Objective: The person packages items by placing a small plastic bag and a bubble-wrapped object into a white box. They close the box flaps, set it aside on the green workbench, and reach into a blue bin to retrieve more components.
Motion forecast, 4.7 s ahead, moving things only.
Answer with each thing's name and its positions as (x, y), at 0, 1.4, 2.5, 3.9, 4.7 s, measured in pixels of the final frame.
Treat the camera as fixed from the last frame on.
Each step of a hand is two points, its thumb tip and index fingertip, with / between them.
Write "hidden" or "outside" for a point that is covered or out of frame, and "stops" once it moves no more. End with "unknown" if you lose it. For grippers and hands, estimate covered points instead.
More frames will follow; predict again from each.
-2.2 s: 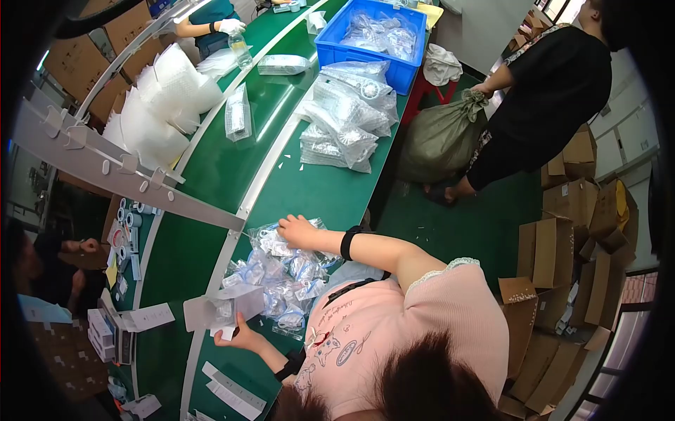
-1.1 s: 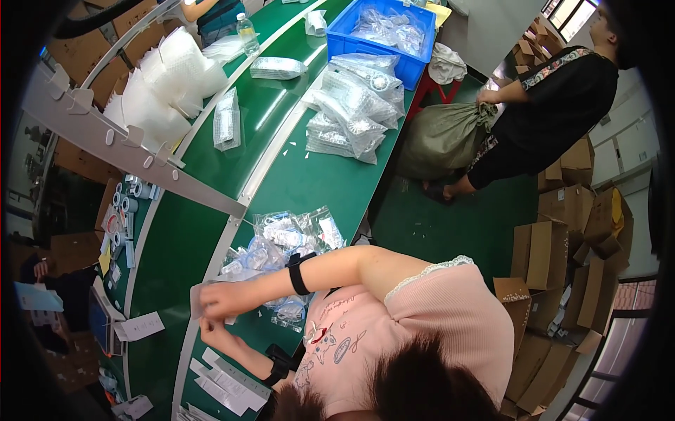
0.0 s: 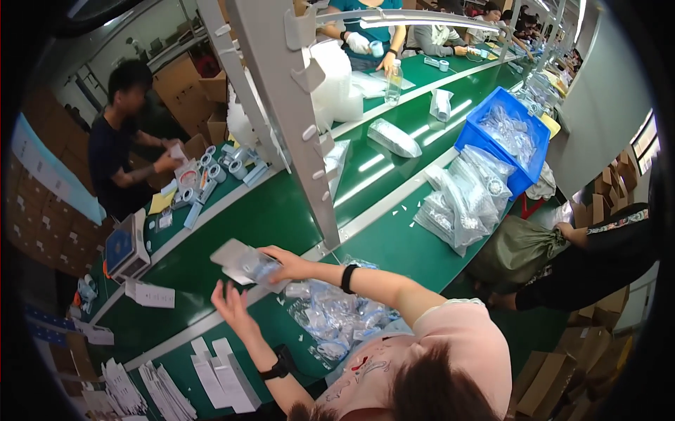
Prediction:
white cardboard box: (249, 265) (135, 310) stops
white cardboard box: (236, 376) (292, 343) (303, 347) (303, 280) (286, 298)
bubble-wrapped item: (335, 166) (302, 179) (330, 171) (352, 254) (284, 310)
bubble-wrapped item: (393, 138) (393, 138) (376, 175) (420, 230) (420, 230)
left hand: (235, 293)/(225, 290) (288, 349)/(255, 326) (318, 358)/(280, 337) (325, 298)/(293, 295) (314, 307)/(281, 313)
right hand: (274, 286)/(255, 252) (298, 211)/(286, 197) (344, 189)/(341, 162) (384, 231)/(369, 211) (287, 305)/(277, 290)

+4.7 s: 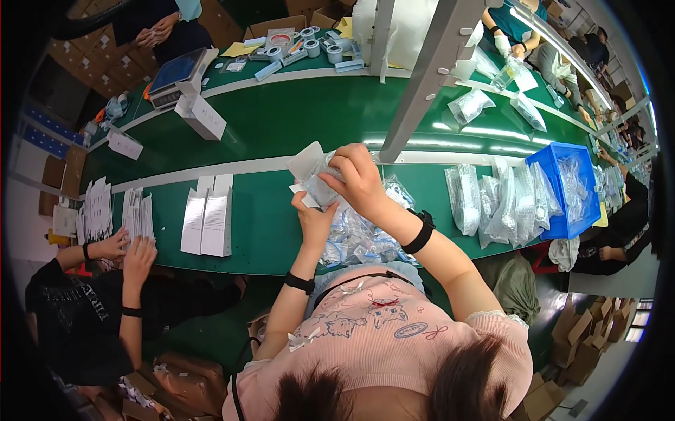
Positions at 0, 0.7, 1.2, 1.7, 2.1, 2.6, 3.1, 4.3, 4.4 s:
white cardboard box: (316, 181) (318, 178) (324, 178) (310, 176) (319, 173) (303, 94) (269, 92) stops
white cardboard box: (217, 219) (217, 219) (217, 219) (217, 219) (217, 219) (213, 225) (279, 211) (360, 165) (363, 169)
bubble-wrapped item: (327, 177) (314, 186) hidden hidden hidden hidden hidden hidden hidden
bubble-wrapped item: (470, 106) (470, 106) (470, 106) (470, 106) (470, 106) (470, 106) (470, 106) (455, 123) (451, 111)
small plastic accessory bag: hidden (392, 194) (341, 174) (317, 179) (322, 178) hidden hidden hidden hidden
left hand: (337, 203)/(305, 192) (326, 190)/(308, 177) (315, 184)/(308, 182) (308, 186)/(300, 186) (314, 191)/(304, 194) (228, 230)/(212, 207) (284, 221)/(269, 190) (363, 199)/(342, 163) (369, 204)/(344, 171)
right hand: (327, 177)/(331, 156) (392, 196)/(396, 184) (361, 170)/(357, 164) (326, 202)/(326, 187) (325, 195)/(329, 157) (296, 126)/(316, 91) (363, 226)/(349, 221) (466, 155)/(462, 145) (441, 143)/(448, 137)

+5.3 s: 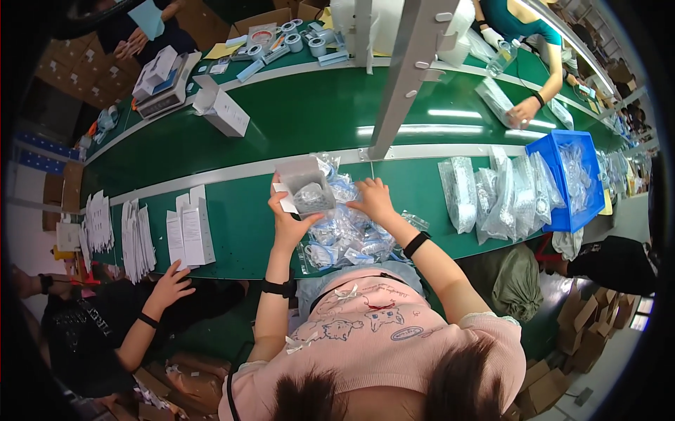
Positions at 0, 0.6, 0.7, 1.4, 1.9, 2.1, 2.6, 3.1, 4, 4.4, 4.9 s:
white cardboard box: (306, 189) (293, 201) (297, 195) (285, 182) (310, 59) (305, 60) (229, 102) stops
white cardboard box: (196, 229) (196, 229) (196, 229) (196, 229) (219, 212) (268, 213) (276, 218) (318, 186) (309, 184) (307, 186) (310, 176)
bubble-wrapped item: (496, 102) (496, 102) (496, 102) (496, 102) (496, 102) (496, 102) (465, 93) (455, 105) (308, 200) (300, 196) hidden
small plastic accessory bag: (350, 191) (354, 186) (317, 197) (316, 192) (313, 75) (298, 82) hidden hidden hidden hidden hidden
small plastic accessory bag: hidden hidden hidden hidden hidden hidden hidden hidden (362, 189) (370, 166) (325, 175)
left hand: (322, 213)/(285, 190) (304, 194)/(296, 192) (304, 188)/(297, 187) (303, 189)/(293, 173) (231, 223)/(215, 195) (288, 231)/(269, 199) (276, 213)/(263, 192) (315, 215)/(295, 177) (326, 208)/(293, 186) (312, 195)/(300, 193) (290, 179)/(284, 179)
right hand: (354, 202)/(358, 187) (382, 178)/(377, 171) (348, 205)/(342, 199) (317, 211)/(324, 162) (304, 89)/(330, 60) (297, 106)/(324, 77) (454, 101)/(466, 92) (435, 112)/(440, 99) (362, 189)/(363, 179) (381, 175)/(384, 167) (310, 207)/(307, 192)

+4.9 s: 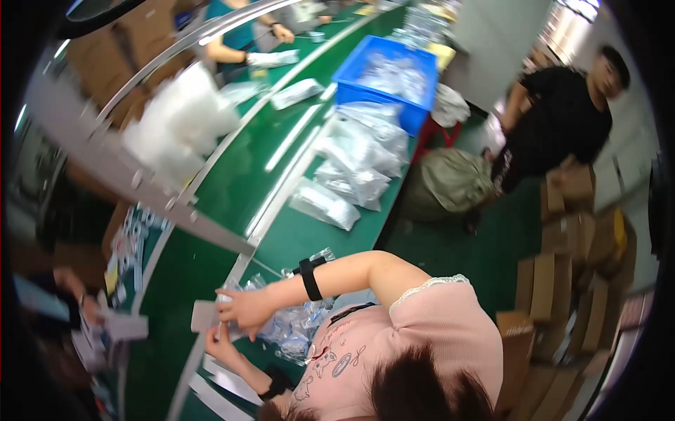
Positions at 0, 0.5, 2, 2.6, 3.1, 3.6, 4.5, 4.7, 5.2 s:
white cardboard box: (219, 317) (234, 317) (161, 253) (122, 341) stops
white cardboard box: hidden hidden (226, 405) (226, 334) (250, 316) (255, 298) (237, 302) (262, 301) (246, 315)
bubble-wrapped item: (296, 94) (296, 94) (296, 94) (296, 94) (296, 94) (262, 152) (231, 297) (238, 295) (248, 318)
small plastic accessory bag: (228, 305) (228, 315) (165, 243) hidden hidden hidden hidden hidden hidden
left hand: (223, 326)/(220, 329) (213, 319)/(210, 322) (235, 398)/(208, 408) (262, 345)/(214, 352) (280, 324)/(233, 313) (278, 303)/(243, 301) (257, 304)/(238, 321) (279, 307)/(255, 319) (269, 326)/(243, 335)
right hand: (243, 332)/(231, 327) (471, 219)/(483, 213) (172, 262)/(171, 231) (240, 344)/(214, 320) (250, 158)/(250, 155) (251, 155)/(240, 147) (246, 293)/(224, 286) (255, 297)/(231, 292) (229, 288)/(215, 284)

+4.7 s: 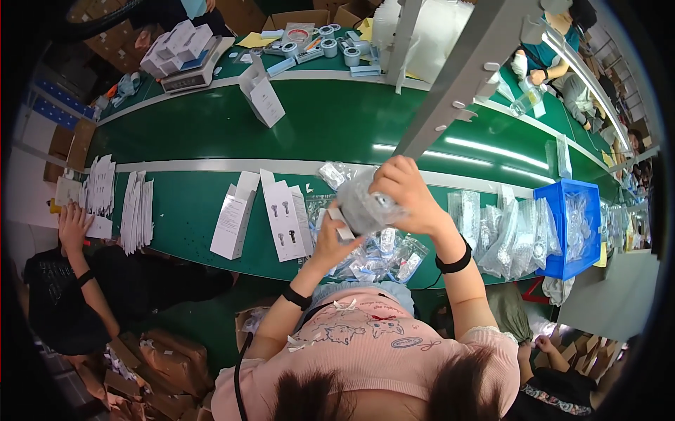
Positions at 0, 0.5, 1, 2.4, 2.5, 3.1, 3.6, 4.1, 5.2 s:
white cardboard box: (353, 214) (316, 188) (319, 195) (215, 89) stops
white cardboard box: (286, 218) (286, 218) (286, 218) (288, 214) (308, 203) (371, 199) (370, 190) (365, 199) (322, 184)
bubble-wrapped item: (462, 218) (462, 218) (462, 218) (462, 218) (462, 218) (461, 224) (443, 188) (368, 206) (326, 190)
bubble-wrapped item: (368, 200) (330, 206) (330, 200) hidden hidden hidden hidden hidden hidden
small plastic accessory bag: (335, 174) (329, 172) (382, 195) hidden hidden hidden hidden hidden hidden
left hand: (357, 234)/(336, 218) (337, 236)/(315, 215) (325, 205)/(321, 203) (296, 228)/(281, 197) (311, 226)/(289, 193) (360, 222)/(352, 191) (372, 222)/(356, 193) (368, 227)/(341, 205) (333, 211)/(317, 192)
right hand: (377, 219)/(370, 193) (337, 167)/(334, 152) (386, 202)/(408, 182) (318, 184)/(340, 153) (326, 226)/(339, 192) (451, 213)/(470, 202) (466, 176)/(482, 167) (384, 205)/(385, 196) (385, 182)/(391, 177)

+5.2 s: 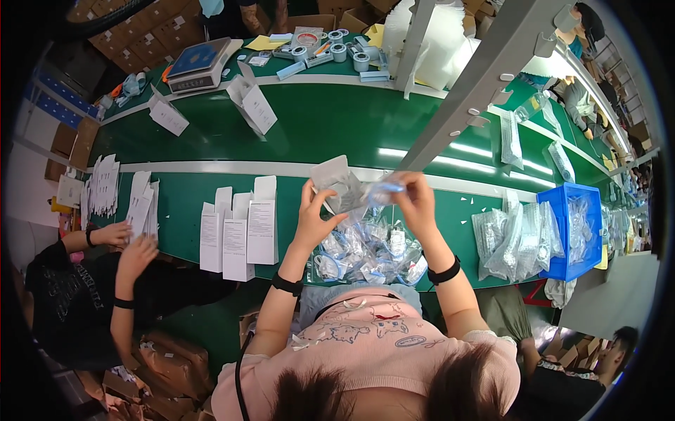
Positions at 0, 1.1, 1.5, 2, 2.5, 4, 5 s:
white cardboard box: (340, 187) (335, 179) (350, 80) (335, 85) stops
white cardboard box: (262, 223) (261, 225) (309, 238) (307, 233) (331, 189) (348, 193) (328, 186)
bubble-wrapped item: (510, 139) (510, 139) (510, 139) (510, 139) (477, 138) (378, 214) (328, 199)
small plastic accessory bag: (382, 192) (328, 189) (343, 88) hidden hidden hidden hidden
left hand: (345, 215)/(330, 196) (275, 228)/(266, 201) (315, 238)/(294, 205) (322, 245)/(306, 213) (347, 225)/(324, 202) (358, 212)/(345, 172) (346, 213)/(311, 195)
right hand: (399, 187)/(405, 182) (338, 210)/(344, 168) (335, 112)/(359, 86) (454, 169)/(460, 169) (462, 139)/(474, 125) (406, 180)/(425, 154) (373, 187)/(376, 169)

